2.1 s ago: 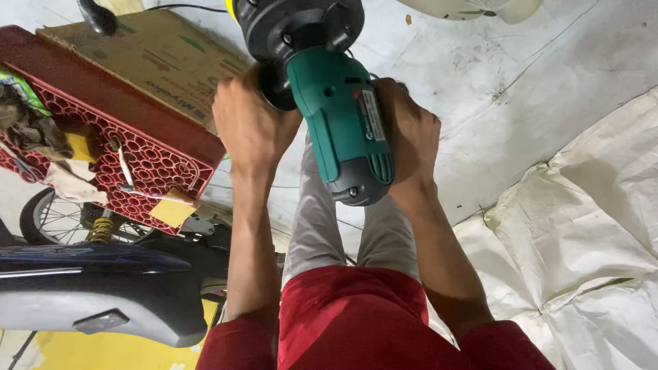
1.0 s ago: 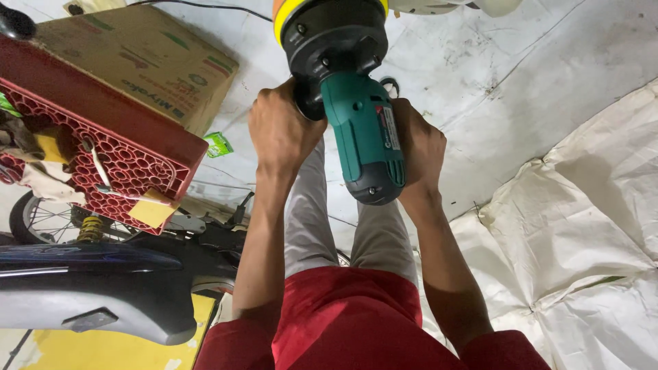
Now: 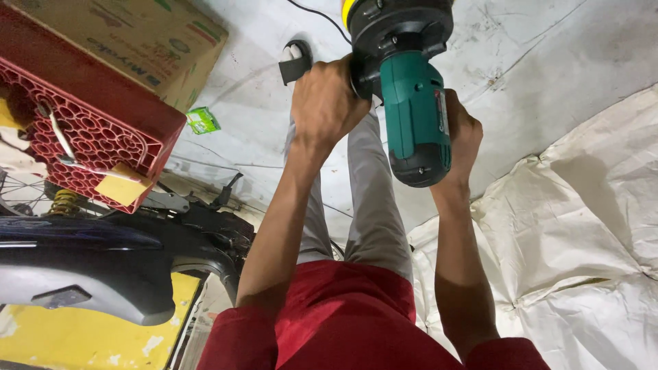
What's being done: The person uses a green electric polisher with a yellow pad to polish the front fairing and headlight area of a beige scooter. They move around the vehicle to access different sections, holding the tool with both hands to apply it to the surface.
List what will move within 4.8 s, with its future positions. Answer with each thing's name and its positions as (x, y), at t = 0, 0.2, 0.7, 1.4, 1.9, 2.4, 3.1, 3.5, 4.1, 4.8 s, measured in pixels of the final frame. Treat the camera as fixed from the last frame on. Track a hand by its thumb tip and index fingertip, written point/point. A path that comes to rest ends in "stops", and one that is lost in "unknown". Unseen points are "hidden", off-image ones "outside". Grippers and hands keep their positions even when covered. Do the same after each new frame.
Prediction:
green electric polisher with yellow pad: (408, 74) (397, 70) (368, 73) (329, 70) (393, 74) (427, 70) (411, 71) (383, 72) (362, 78) (403, 77)
left hand: (357, 87)/(355, 77) (343, 86)/(343, 69) (316, 76)/(310, 64) (293, 75)/(273, 62) (347, 84)/(338, 75) (375, 85)/(375, 72) (355, 89)/(356, 75) (336, 85)/(328, 74) (322, 89)/(307, 86) (359, 93)/(350, 85)
right hand: (411, 111)/(429, 114) (403, 108)/(421, 111) (379, 107)/(394, 106) (358, 108)/(374, 99) (407, 118)/(423, 111) (434, 110)/(451, 110) (417, 113)/(433, 116) (408, 111)/(423, 110) (399, 117)/(410, 110) (419, 120)/(437, 122)

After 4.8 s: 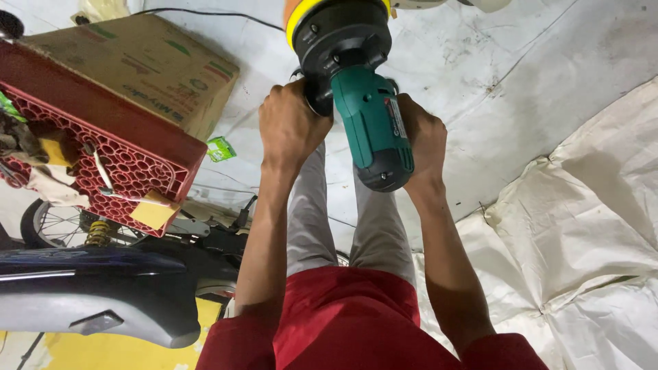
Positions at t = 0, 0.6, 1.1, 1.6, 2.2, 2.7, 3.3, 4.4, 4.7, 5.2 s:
green electric polisher with yellow pad: (357, 84) (372, 84) (356, 77) (268, 45) (328, 137) (354, 112) (336, 84) (52, 31) (46, 23) outside
left hand: (321, 102)/(314, 97) (333, 104)/(329, 96) (319, 103)/(315, 93) (275, 61)/(250, 69) (312, 117)/(302, 115) (312, 158)/(296, 147) (258, 179)/(246, 164) (60, 109)/(25, 50) (44, 98)/(17, 49) (37, 106)/(16, 48)
right hand: (375, 121)/(391, 121) (382, 126)/(397, 124) (375, 125)/(394, 123) (315, 108)/(333, 75) (353, 169)/(366, 148) (366, 199)/(382, 163) (348, 142)/(352, 122) (118, 205)/(155, 112) (109, 194)/(151, 106) (104, 202)/(165, 141)

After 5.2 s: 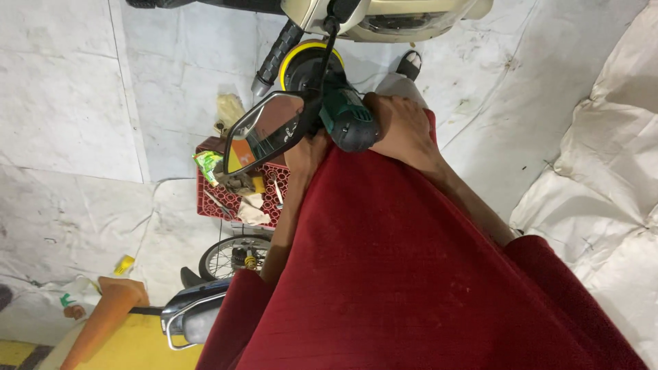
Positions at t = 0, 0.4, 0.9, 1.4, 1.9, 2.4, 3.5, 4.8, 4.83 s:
green electric polisher with yellow pad: (331, 96) (336, 90) (333, 95) (335, 92) (334, 94) (332, 93) (329, 94) (320, 104) (321, 104)
left hand: (325, 123)/(320, 107) (328, 125)/(319, 108) (327, 123)/(316, 107) (329, 123)/(320, 109) (328, 121)/(320, 112) (328, 121)/(319, 108) (330, 117)/(317, 101) (319, 125)/(308, 117) (319, 126)/(307, 119)
right hand: (367, 127)/(377, 108) (367, 126)/(377, 107) (365, 126)/(375, 108) (365, 127)/(376, 107) (365, 127)/(376, 107) (367, 127)/(376, 109) (363, 125)/(370, 105) (353, 136)/(359, 113) (353, 137)/(359, 113)

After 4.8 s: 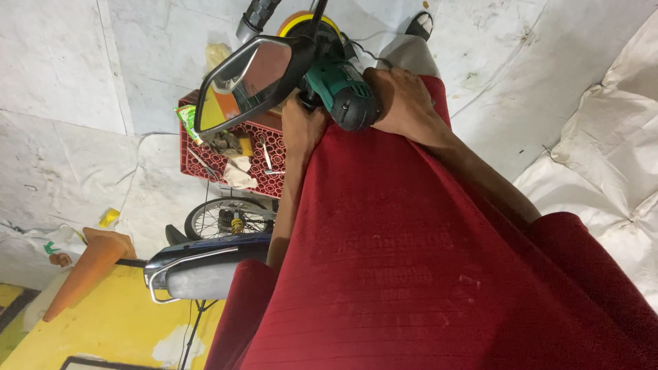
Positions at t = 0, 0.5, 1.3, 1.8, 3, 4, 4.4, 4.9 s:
green electric polisher with yellow pad: (327, 72) (325, 76) (330, 63) (335, 60) (349, 43) (355, 69) (399, 50) (416, 59)
left hand: (323, 97)/(310, 88) (318, 105)/(313, 103) (333, 89)/(317, 72) (334, 88)/(318, 86) (324, 71)/(312, 58) (345, 102)/(333, 99) (387, 67)/(365, 45) (419, 59)/(409, 50)
right hand: (361, 112)/(369, 85) (358, 117)/(367, 85) (366, 103)/(374, 77) (369, 99)/(379, 79) (366, 85)/(374, 74) (376, 104)/(382, 91) (390, 74)/(389, 76) (394, 78)/(390, 81)

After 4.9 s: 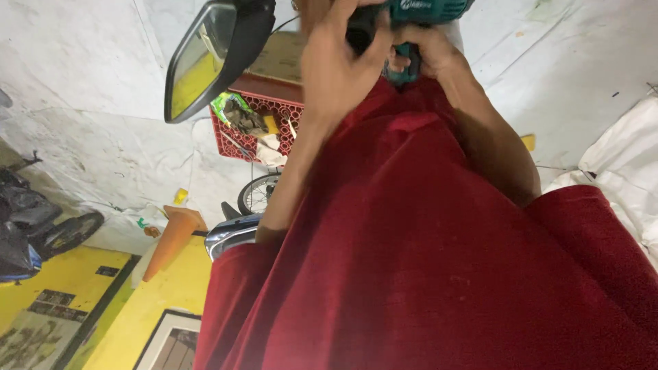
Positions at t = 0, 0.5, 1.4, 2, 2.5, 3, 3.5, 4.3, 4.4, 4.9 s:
green electric polisher with yellow pad: (406, 10) (411, 14) (379, 10) (302, 45) (276, 69) (268, 86) (258, 89) stops
left hand: (390, 12)/(378, 2) outside/(400, 16) (305, 22)/(316, 32) (222, 85)/(244, 105) (221, 98)/(240, 122) (240, 109)/(248, 127) (240, 116)/(251, 119) stops
right hand: (393, 35)/(390, 40) (393, 25)/(390, 39) (379, 37)/(383, 43) (327, 84)/(337, 88) (302, 95)/(314, 94) (291, 92)/(303, 85) (289, 100)/(301, 84) (282, 87)/(293, 75) stops

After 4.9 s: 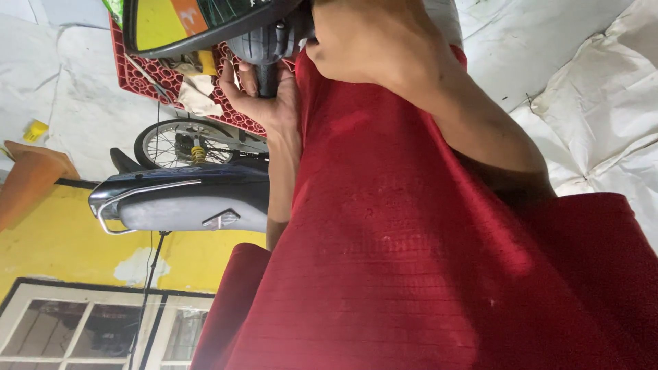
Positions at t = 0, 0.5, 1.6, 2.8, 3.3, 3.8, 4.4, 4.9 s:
green electric polisher with yellow pad: (265, 41) (264, 45) (265, 47) (477, 2) (546, 29) (560, 27) outside outside
left hand: (223, 67)/(238, 76) (222, 68)/(235, 79) (220, 70)/(236, 77) (405, 31)/(394, 28) unknown
right hand: (314, 43)/(333, 26) (314, 41)/(333, 30) (313, 40)/(330, 31) (501, 71)/(509, 50) (552, 85)/(565, 78) (550, 86)/(554, 80) (601, 52)/(609, 48) outside

